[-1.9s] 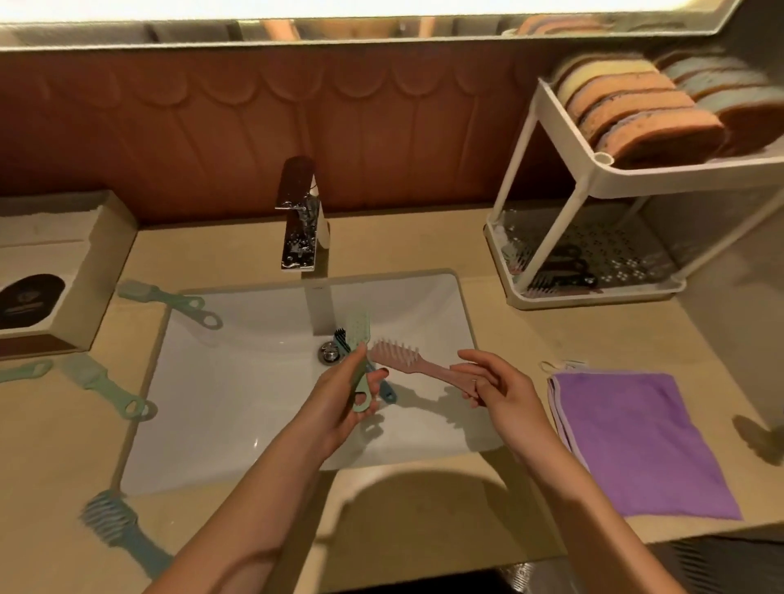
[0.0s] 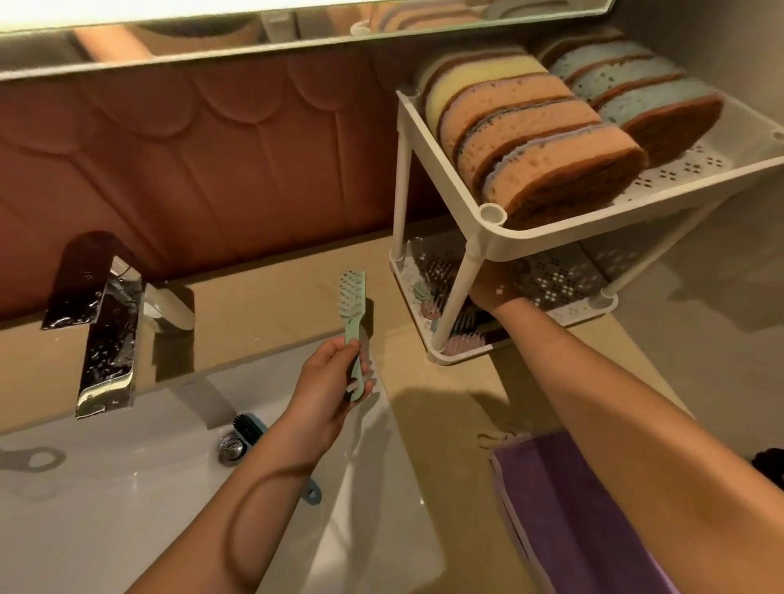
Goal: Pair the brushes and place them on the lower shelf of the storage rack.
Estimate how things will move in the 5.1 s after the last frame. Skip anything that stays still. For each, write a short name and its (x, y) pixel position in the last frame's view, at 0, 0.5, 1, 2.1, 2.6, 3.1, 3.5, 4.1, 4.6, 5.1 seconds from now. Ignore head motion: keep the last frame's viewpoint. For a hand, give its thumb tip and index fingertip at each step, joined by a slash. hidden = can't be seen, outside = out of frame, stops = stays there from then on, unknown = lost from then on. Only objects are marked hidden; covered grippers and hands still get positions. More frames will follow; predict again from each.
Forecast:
light green brush: (353, 328) (331, 334) (335, 343) (510, 399) (551, 325) (531, 317) (523, 328) (587, 325) hidden hidden
left hand: (357, 342)/(365, 348) (340, 355)/(343, 362) (341, 360)/(350, 364) (461, 392)/(468, 398) (463, 307)/(458, 297) (463, 309)/(455, 298) (463, 310)/(456, 298) (460, 337)/(437, 300) (244, 532)/(253, 526) outside

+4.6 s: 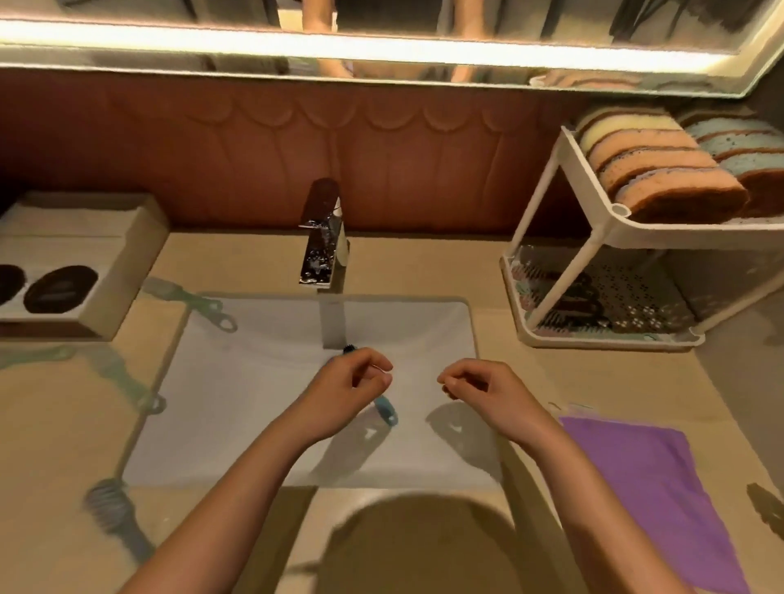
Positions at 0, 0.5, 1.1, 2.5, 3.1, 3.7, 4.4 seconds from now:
gray-blue brush: (126, 529) (126, 529) (127, 540) (39, 452) (128, 426) (296, 418) (433, 368)
light green brush: (125, 378) (125, 378) (125, 378) (113, 378) (206, 410) (347, 412) (566, 348)
left hand: (388, 376)/(395, 372) (146, 490)/(147, 469) (111, 509)/(62, 529) (11, 419)/(21, 417) (139, 389)/(124, 389) (318, 387)/(300, 377) (444, 329)/(454, 332)
right hand: (443, 383)/(434, 385) (266, 474)/(257, 486) (131, 508)/(143, 494) (147, 397)/(145, 418) (256, 410)/(263, 440) (329, 415)/(339, 370) (560, 353)/(564, 332)

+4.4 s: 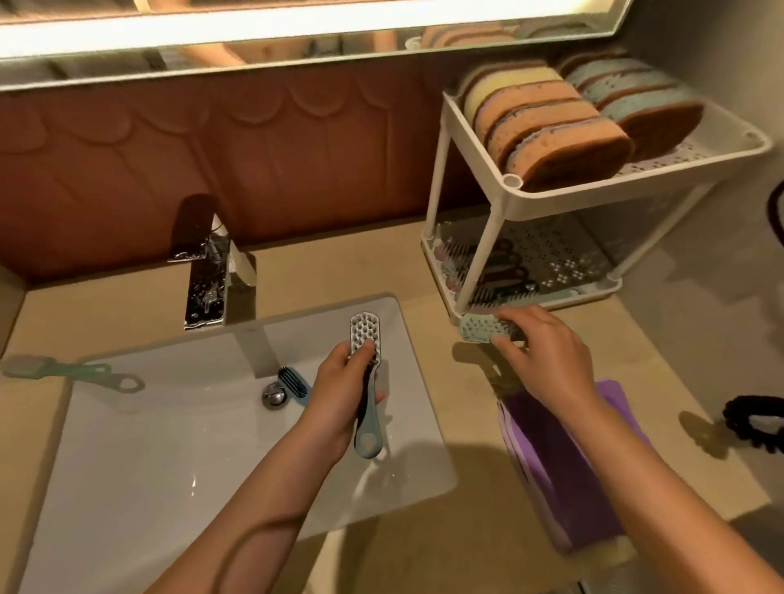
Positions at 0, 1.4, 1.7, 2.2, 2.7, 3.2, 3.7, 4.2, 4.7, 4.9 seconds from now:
gray-blue brush: (368, 383) (421, 360) (453, 359) (508, 331) (564, 299) (516, 261) (511, 267) (528, 267) (528, 267) hidden
light green brush: (500, 331) (513, 290) (537, 283) hidden hidden hidden hidden hidden hidden hidden
left hand: (369, 340)/(381, 341) (421, 328)/(434, 329) (440, 330)/(433, 327) (480, 290)/(496, 308) (492, 255)/(487, 257) (499, 258)/(482, 270) (497, 257)/(488, 267) (492, 262)/(495, 253) (378, 360)/(380, 363) (299, 400)/(303, 406)
right hand: (496, 336)/(497, 312) (518, 285)/(504, 271) (477, 330)/(461, 315) (493, 329)/(495, 314) (551, 292)/(555, 285) (518, 262)/(513, 255) (520, 265)/(511, 261) (537, 280)/(530, 275) (452, 341)/(442, 331) (366, 385)/(356, 375)

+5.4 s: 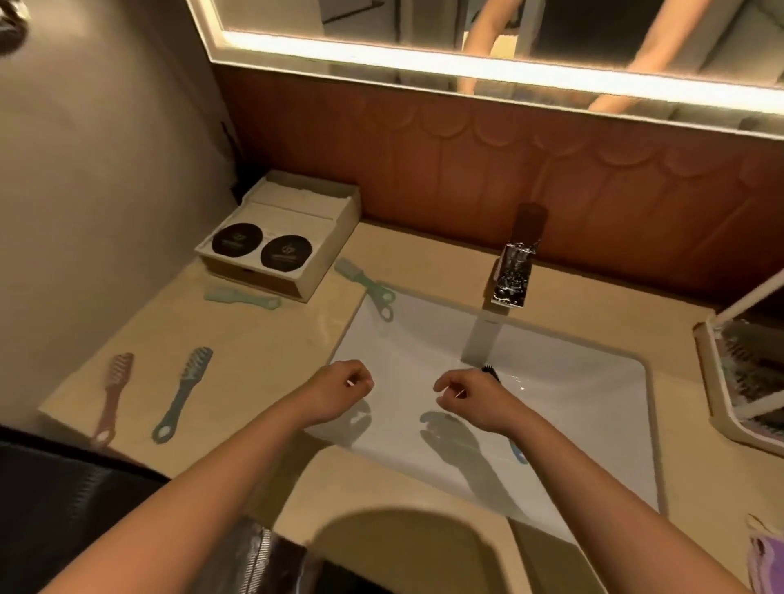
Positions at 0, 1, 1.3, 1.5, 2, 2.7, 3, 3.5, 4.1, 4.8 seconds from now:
light green brush: (365, 282) (369, 281) (367, 280) (365, 280) (372, 321) (440, 399) (461, 409) (531, 414) (749, 447) outside
gray-blue brush: (183, 393) (186, 359) (189, 346) (198, 330) (280, 352) (386, 408) (400, 420) (505, 444) (659, 429) (771, 402)
left hand: (370, 381)/(372, 385) (205, 364)/(181, 364) (206, 354)/(190, 351) (224, 334)/(207, 333) (309, 335)/(304, 334) (387, 365)/(400, 370) (413, 378)/(415, 376) (503, 394)/(500, 385) (626, 367)/(621, 370) (715, 357)/(722, 368)
right hand: (437, 396)/(433, 392) (373, 303)/(377, 290) (374, 295)/(380, 286) (370, 296)/(375, 285) (399, 319)/(384, 318) (476, 416)/(460, 413) (503, 420)/(486, 416) (520, 418)/(530, 383) (739, 447)/(744, 427) outside

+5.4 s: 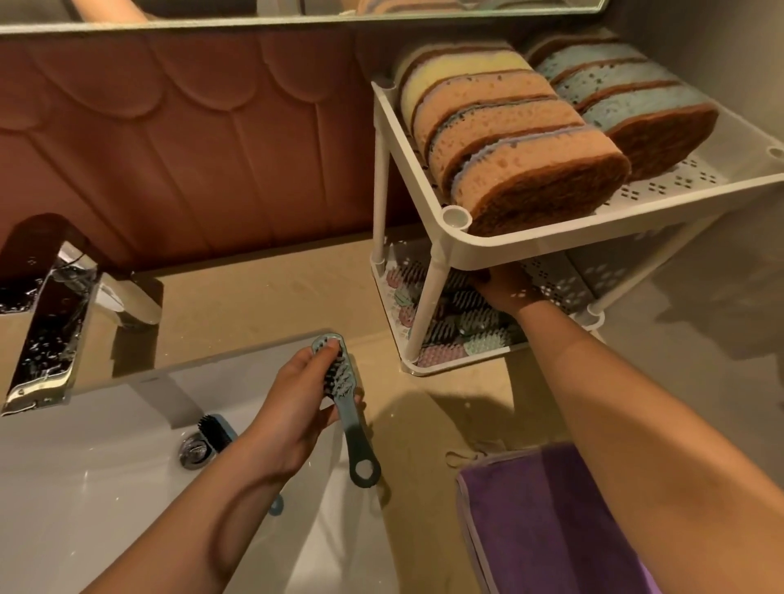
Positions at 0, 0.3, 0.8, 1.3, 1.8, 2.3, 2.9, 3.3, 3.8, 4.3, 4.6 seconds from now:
light green brush: (478, 285) (476, 293) (504, 313) hidden hidden hidden hidden hidden hidden hidden hidden
gray-blue brush: (347, 408) (363, 413) (430, 402) (517, 388) (522, 354) (486, 260) (469, 261) (482, 266) (488, 271) hidden hidden
left hand: (338, 338)/(353, 345) (353, 345)/(366, 351) (385, 361)/(387, 371) (426, 331)/(404, 319) (436, 322)/(428, 335) (429, 323)/(416, 341) (436, 327)/(416, 343) (433, 327)/(418, 346) (435, 363)/(409, 322) (254, 538)/(265, 511) outside
right hand: (475, 275)/(471, 262) (475, 288)/(466, 266) (444, 379)/(429, 361) (490, 376)/(493, 339) (500, 342)/(506, 327) (476, 260)/(478, 245) (464, 256)/(460, 249) (485, 271)/(474, 262) (483, 353)/(472, 340) (331, 503)/(324, 483) outside

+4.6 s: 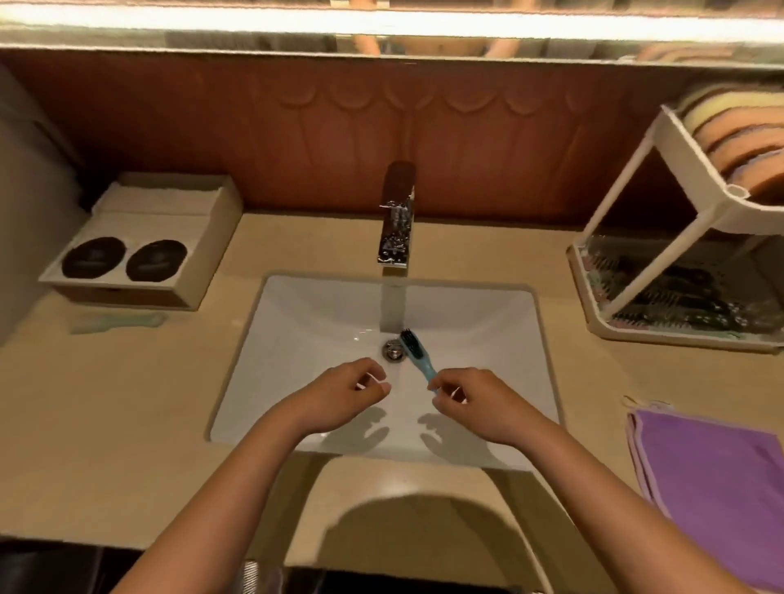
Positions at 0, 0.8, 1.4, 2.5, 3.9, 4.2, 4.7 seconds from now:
light green brush: (118, 322) (118, 322) (110, 321) (99, 340) (483, 355) (563, 351) (695, 331)
pink brush: hidden outside outside outside (456, 348) (537, 350) (586, 336)
left hand: (391, 378)/(391, 373) (39, 432)/(8, 424) outside outside (488, 344)/(454, 321) (552, 329)/(540, 325) (583, 318)/(594, 322)
right hand: (432, 392)/(424, 384) (182, 363)/(194, 363) (129, 328)/(138, 321) (123, 345)/(125, 347) (475, 388)/(482, 345) (556, 376)/(566, 336) (695, 350)/(710, 323)

